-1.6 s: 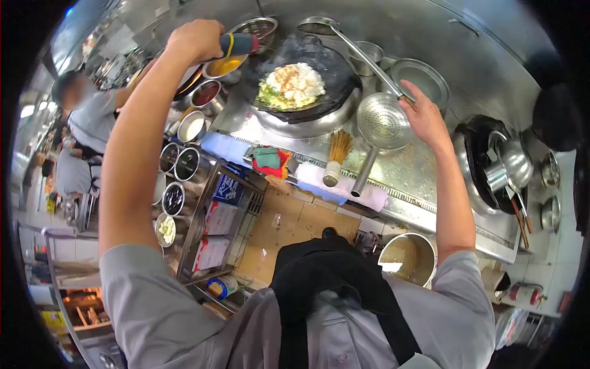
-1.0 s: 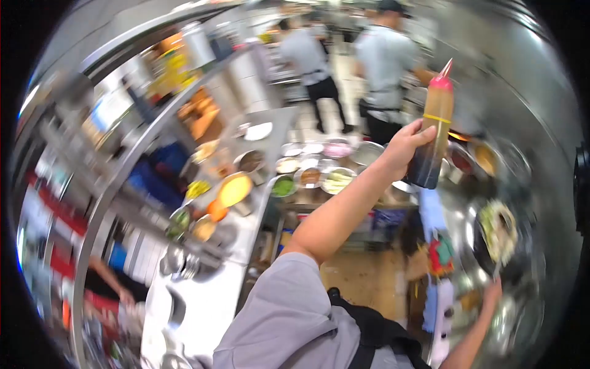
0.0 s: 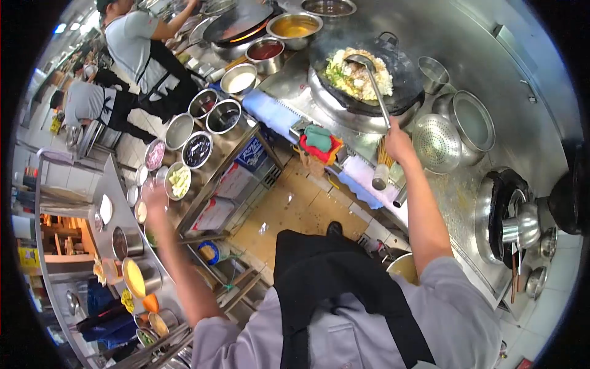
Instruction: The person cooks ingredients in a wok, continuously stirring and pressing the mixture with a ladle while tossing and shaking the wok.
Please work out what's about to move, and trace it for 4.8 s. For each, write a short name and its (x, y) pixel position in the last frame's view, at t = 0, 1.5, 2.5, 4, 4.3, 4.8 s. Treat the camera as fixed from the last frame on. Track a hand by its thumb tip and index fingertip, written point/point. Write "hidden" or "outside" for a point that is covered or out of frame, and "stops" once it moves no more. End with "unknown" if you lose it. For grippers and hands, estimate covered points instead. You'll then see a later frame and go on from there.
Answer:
long metal ladle with wooden grip: (379, 94) (407, 86) (381, 68) (354, 70) (348, 64) (406, 31)
black wok: (369, 74) (369, 74) (367, 75) (356, 89) (369, 71) (369, 73)
red and orange cloth: (320, 149) (315, 138) (347, 107) (338, 141) (353, 104) (355, 109)
fried rice mixture: (359, 74) (359, 74) (362, 72) (363, 53) (357, 60) (359, 55)
left hand: (161, 195)/(157, 189) (302, 122)/(311, 126) (346, 98)/(343, 96) (337, 135)/(327, 134) (350, 97)/(342, 98) (353, 106)/(342, 103)
right hand: (390, 135)/(392, 117) (404, 119)/(408, 118) (372, 118)/(385, 109) (361, 124)/(367, 106) (362, 97)/(356, 93) outside/(441, 10)

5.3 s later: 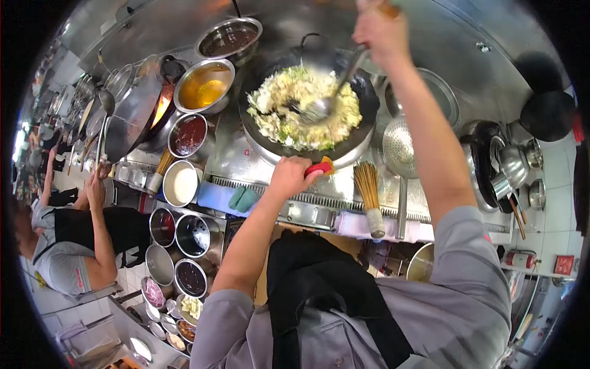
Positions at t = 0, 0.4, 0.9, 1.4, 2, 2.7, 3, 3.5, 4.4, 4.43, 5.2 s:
long metal ladle with wooden grip: (345, 76) (331, 73) (342, 52) (308, 99) (335, 146) (302, 142) (307, 156) (296, 162) (296, 156) (297, 159) (302, 159)
black wok: (309, 104) (308, 106) (308, 105) (304, 106) (296, 140) (297, 123) (294, 135) (294, 130) (297, 130) (297, 140) (299, 118)
red and orange cloth: (320, 168) (317, 169) (312, 171) (310, 170) (324, 206) (314, 198) (321, 189) (315, 200) (312, 204) (311, 216) (317, 190)
fried rice mixture: (304, 108) (311, 113) (310, 112) (283, 120) (281, 146) (283, 128) (274, 152) (278, 153) (283, 133) stops
left hand: (320, 172)/(306, 169) (320, 173)/(305, 172) (315, 174)/(301, 171) (313, 172)/(299, 169) (325, 197)/(310, 194) (318, 209)/(308, 208) (324, 195)/(309, 194) (317, 207)/(304, 205) (317, 217)/(303, 217) (315, 226)/(301, 226) (324, 201)/(310, 198)
right hand: (367, 2)/(378, 21) (347, 9)/(359, 30) outside (338, 36)/(349, 63) (418, 29)/(414, 51) (357, 63)/(363, 87) (372, 45)/(379, 76) (350, 79)/(360, 102) (359, 101)/(364, 122) (364, 105)/(369, 128) (352, 100)/(361, 123)

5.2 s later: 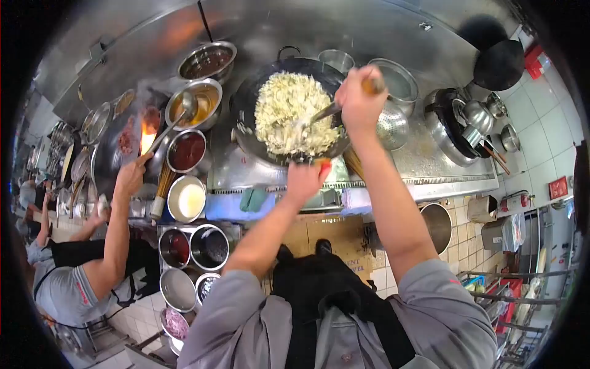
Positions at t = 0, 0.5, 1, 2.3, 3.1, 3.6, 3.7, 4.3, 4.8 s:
long metal ladle with wooden grip: (325, 113) (325, 114) (340, 124) (315, 85) (319, 75) (323, 61) (319, 68) (317, 64) (329, 85)
black wok: (292, 113) (297, 128) (300, 151) (291, 105) (298, 99) stops
red and orange cloth: (323, 167) (325, 194) (336, 211) (322, 150) (321, 147) (320, 148) stops
fried rice mixture: (295, 113) (295, 106) (291, 109) (289, 107) (303, 99) stops
left hand: (331, 174)/(318, 177) (333, 198)/(320, 199) (341, 208)/(327, 210) (321, 155)/(310, 151) (324, 150)/(312, 151) (326, 154)/(311, 155) stops
right hand: (353, 66)/(361, 79) (358, 77)/(365, 89) (378, 68)/(383, 79) (335, 30)/(342, 43) (325, 16)/(328, 27) (336, 7)/(338, 15) (319, 5)/(321, 11) (322, 9)/(329, 13) (333, 31)/(342, 42)

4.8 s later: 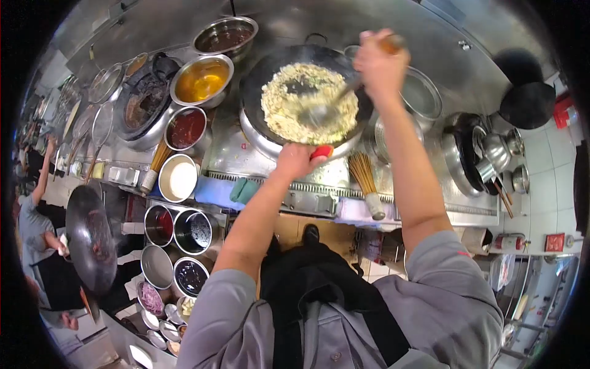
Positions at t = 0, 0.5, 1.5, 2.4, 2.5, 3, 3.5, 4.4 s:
long metal ladle with wooden grip: (347, 91) (338, 107) (345, 137) (348, 156) (336, 142) (333, 123) (332, 125) (360, 139)
black wok: (307, 97) (305, 98) (297, 149) (292, 140) (293, 124) (298, 108) (303, 130) (305, 148)
red and orange cloth: (321, 154) (321, 159) (322, 218) (329, 214) (334, 168) (329, 165) (322, 196) (320, 217)
fried rice mixture: (309, 103) (308, 104) (299, 106) (286, 119) (283, 124) (294, 117) (298, 117) (306, 115)
left hand: (326, 160)/(311, 156) (322, 155)/(309, 155) (326, 223)/(308, 222) (335, 206)/(312, 212) (339, 172)/(321, 173) (331, 178)/(319, 179) (327, 208)/(314, 206) (325, 225)/(311, 224)
right hand: (364, 29)/(372, 44) (387, 72)/(387, 91) (391, 68)/(399, 85) (422, 65)/(432, 87) (422, 57)/(430, 78) (384, 78)/(390, 91) (396, 96)/(402, 107) (407, 100)/(420, 113)

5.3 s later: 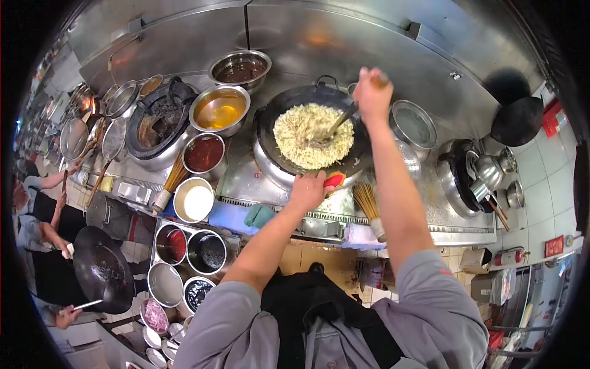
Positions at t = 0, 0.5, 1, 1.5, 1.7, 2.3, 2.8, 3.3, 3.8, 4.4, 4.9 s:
long metal ladle with wooden grip: (343, 118) (332, 121) (343, 94) (347, 93) (345, 103) (341, 150) (337, 157) (334, 131) (364, 162) (364, 191) (349, 163)
black wok: (313, 130) (315, 129) (318, 128) (319, 129) (319, 128) (321, 132) (324, 135) (323, 132) (320, 129) (319, 132) (311, 164)
red and orange cloth: (333, 182) (332, 182) (330, 183) (329, 183) (328, 184) (328, 183) (320, 184) (331, 183) (329, 183) (331, 186) (330, 229)
fried rice mixture: (313, 136) (314, 131) (326, 133) (327, 132) (328, 133) (325, 137) (324, 138) (322, 136) (320, 140) (322, 139) (316, 128)
left hand: (333, 186)/(324, 181) (333, 185)/(323, 182) (330, 186)/(319, 183) (330, 187)/(319, 184) (330, 187)/(319, 183) (327, 187)/(322, 175) (268, 316)/(265, 315) (329, 183)/(322, 175) (329, 184)/(320, 182) (337, 190)/(326, 191) (334, 236)/(324, 234)
right hand: (360, 68)/(364, 80) (335, 94)/(343, 109) (369, 40)/(375, 55) (356, 31)/(361, 39) (343, 40)/(348, 49) (352, 169)/(357, 168) (349, 177)/(339, 180) (374, 160)/(367, 143) (387, 192)/(386, 177) (400, 249)/(396, 220) (372, 204)/(368, 181)

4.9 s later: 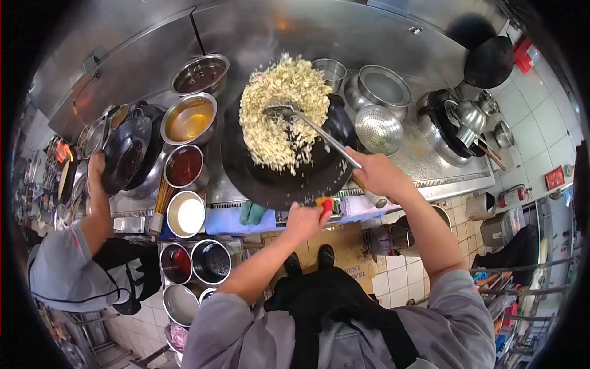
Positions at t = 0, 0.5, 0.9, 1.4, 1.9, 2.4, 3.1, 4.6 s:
long metal ladle with wooden grip: (324, 136) (332, 164) (340, 175) (308, 147) (301, 145) (362, 176) (364, 183) (346, 124)
black wok: (289, 148) (285, 122) (282, 116) (283, 113) (289, 113) (291, 142) (288, 148) (283, 115)
red and orange cloth: (324, 207) (316, 173) (310, 163) (307, 163) (304, 164) (332, 175) (327, 176) (303, 162)
fried rice mixture: (284, 111) (285, 139) (278, 120) (276, 113) (286, 114) (291, 147) (283, 151) (281, 120)
left hand: (329, 213)/(320, 213) (319, 173)/(309, 176) (311, 165)/(304, 163) (308, 162)/(300, 162) (311, 162)/(300, 168) (333, 171)/(317, 177) (334, 172)/(319, 178) (304, 163)/(297, 161)
right hand: (358, 171)/(348, 149) (373, 193)/(356, 171) (377, 219)/(374, 197) (339, 181)/(337, 165) (333, 180)/(329, 164) (423, 214)/(403, 189) (425, 218)/(403, 196) (382, 161)/(380, 144)

